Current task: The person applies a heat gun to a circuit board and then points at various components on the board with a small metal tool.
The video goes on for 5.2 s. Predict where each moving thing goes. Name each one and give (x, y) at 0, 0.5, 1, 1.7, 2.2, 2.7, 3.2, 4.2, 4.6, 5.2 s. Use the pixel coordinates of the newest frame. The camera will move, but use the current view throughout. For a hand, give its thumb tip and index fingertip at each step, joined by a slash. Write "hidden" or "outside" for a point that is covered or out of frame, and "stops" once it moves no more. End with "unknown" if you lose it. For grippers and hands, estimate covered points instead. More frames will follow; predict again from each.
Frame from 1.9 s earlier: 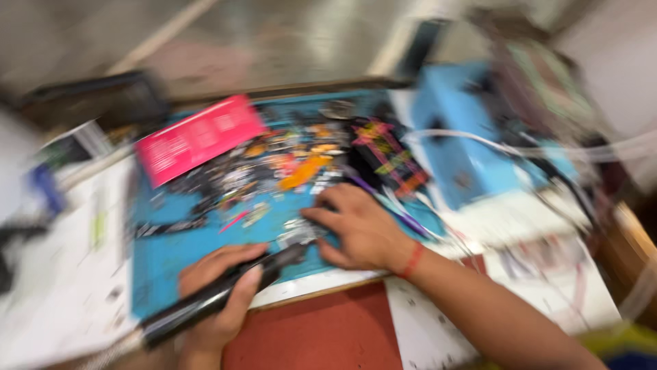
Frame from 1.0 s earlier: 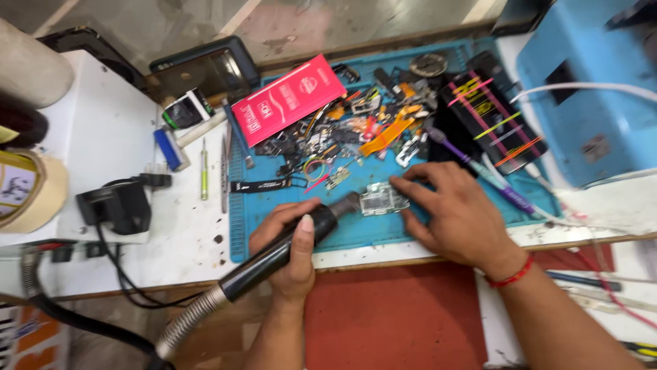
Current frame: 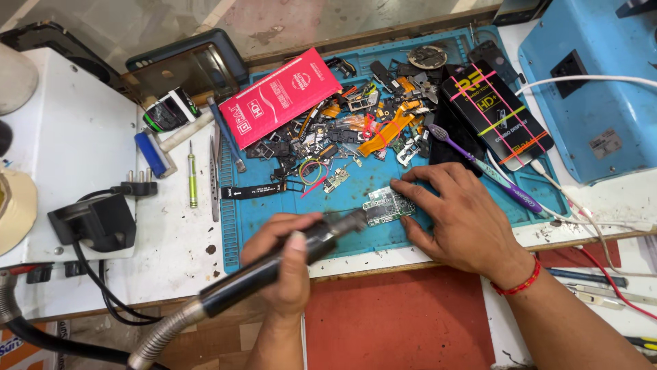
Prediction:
black hot air gun with hose: (269, 269) (260, 266) (278, 263) (256, 253) (270, 265) (275, 267) (282, 259) (287, 284) (284, 274) (276, 280)
left hand: (299, 238)/(308, 221) (289, 229)/(292, 210) (323, 249)/(321, 227) (279, 223)/(291, 210) (307, 236)/(304, 216) (307, 236)/(309, 223) (316, 232)/(317, 221) (327, 263)/(325, 240) (322, 243)/(317, 225) (316, 253)/(318, 236)

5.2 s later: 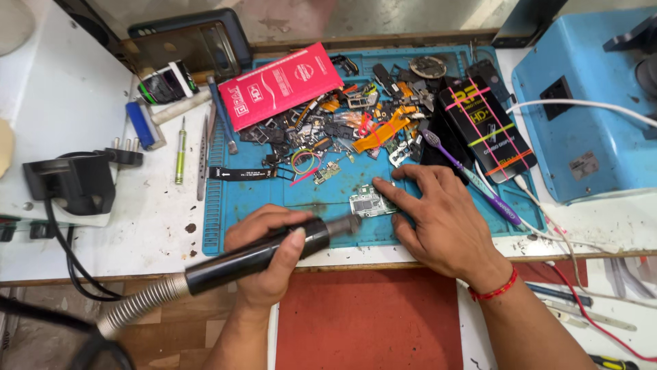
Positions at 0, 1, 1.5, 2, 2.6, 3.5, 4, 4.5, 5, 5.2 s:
black hot air gun with hose: (259, 256) (270, 259) (244, 236) (261, 237) (260, 246) (260, 234) (255, 233) (254, 231) (248, 242) (246, 240)
left hand: (301, 233)/(304, 218) (319, 245)/(312, 216) (284, 221)/(295, 208) (300, 219)/(300, 197) (299, 231)/(301, 212) (301, 211)/(302, 197) (297, 210)/(300, 192) (292, 203)/(294, 189) (283, 215)/(295, 205) (280, 209)/(287, 199)

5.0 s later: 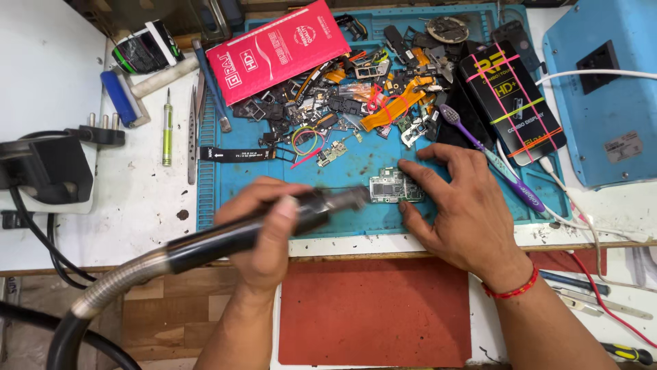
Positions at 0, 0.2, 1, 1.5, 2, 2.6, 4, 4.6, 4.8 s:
black hot air gun with hose: (248, 231) (246, 230) (269, 238) (284, 214) (303, 198) (274, 182) (258, 239) (264, 242) (255, 238)
small green circuit board: (394, 186) (396, 186) (392, 189) (414, 188) (411, 182) (409, 186) (386, 189) stops
left hand: (287, 202)/(300, 189) (284, 196)/(292, 183) (319, 216)/(321, 197) (283, 199)/(293, 187) (292, 186)/(300, 176) (285, 176)/(297, 168) (303, 212)/(306, 195) (306, 215)/(309, 197) (300, 217)/(307, 201)
right hand: (404, 206)/(404, 163) (407, 205)/(402, 162) (411, 206)/(399, 166) (433, 207)/(425, 162) (431, 202)/(422, 160) (431, 201)/(424, 161) (408, 205)/(396, 166) stops

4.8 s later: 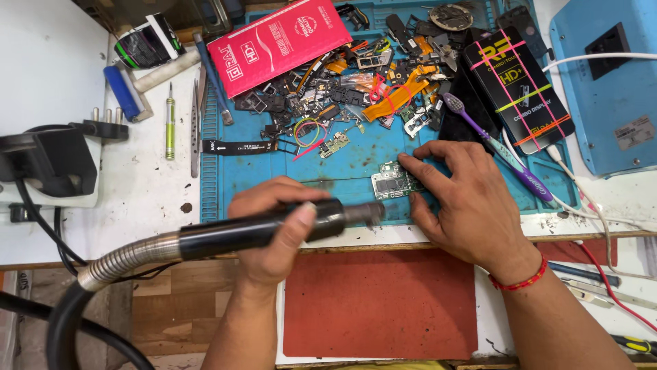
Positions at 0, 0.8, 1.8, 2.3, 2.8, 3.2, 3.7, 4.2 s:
black hot air gun with hose: (263, 229) (277, 236) (276, 228) (270, 111) (262, 105) (266, 129) (271, 139) (271, 139)
left hand: (307, 208)/(314, 192) (325, 209)/(320, 190) (323, 202)/(321, 188) (344, 133)/(341, 126) (328, 107)/(330, 109) (330, 138)/(338, 122) (334, 148)/(344, 131) (335, 148)/(350, 126)
right hand: (414, 196)/(404, 158) (415, 196)/(403, 157) (417, 198)/(404, 158) (412, 200)/(402, 158) (412, 191)/(402, 150) (414, 191)/(403, 149) stops

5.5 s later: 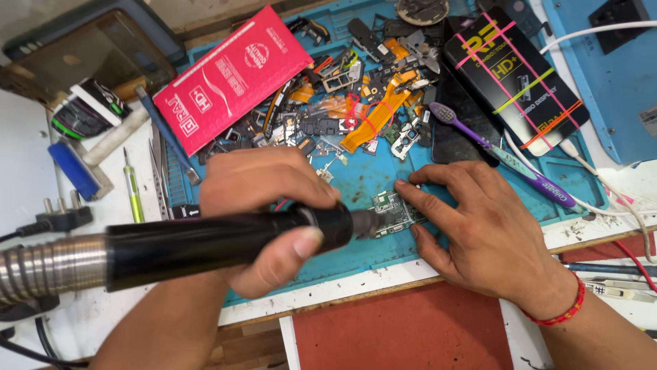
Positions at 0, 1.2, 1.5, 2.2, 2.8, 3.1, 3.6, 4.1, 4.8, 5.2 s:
black hot air gun with hose: (232, 243) (244, 262) (240, 243) (242, 259) (248, 264) (244, 260) (252, 256) (251, 251) (264, 253) (259, 262)
left hand: (316, 243)/(323, 206) (323, 262)/(329, 220) (319, 244)/(328, 209) (313, 257)/(327, 217) (326, 265)/(328, 224) (322, 257)/(328, 217) (326, 257)/(328, 217) (323, 258)/(325, 220) (343, 261)/(337, 227) (338, 263)/(332, 225)

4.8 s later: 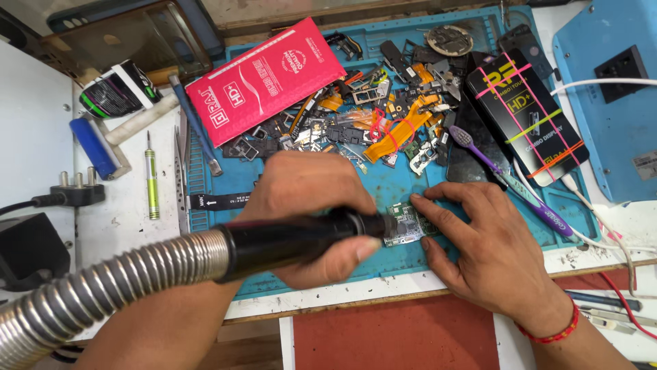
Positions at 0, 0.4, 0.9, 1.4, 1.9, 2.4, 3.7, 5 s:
black hot air gun with hose: (296, 242) (290, 250) (286, 261) (282, 248) (277, 256) (280, 260) (276, 238) (292, 239)
left hand: (371, 256)/(365, 225) (366, 257)/(361, 223) (364, 274)/(365, 233) (360, 265)/(361, 222) (357, 273)/(361, 228) (358, 277)/(363, 228) (349, 258)/(351, 221) (362, 254)/(366, 218)

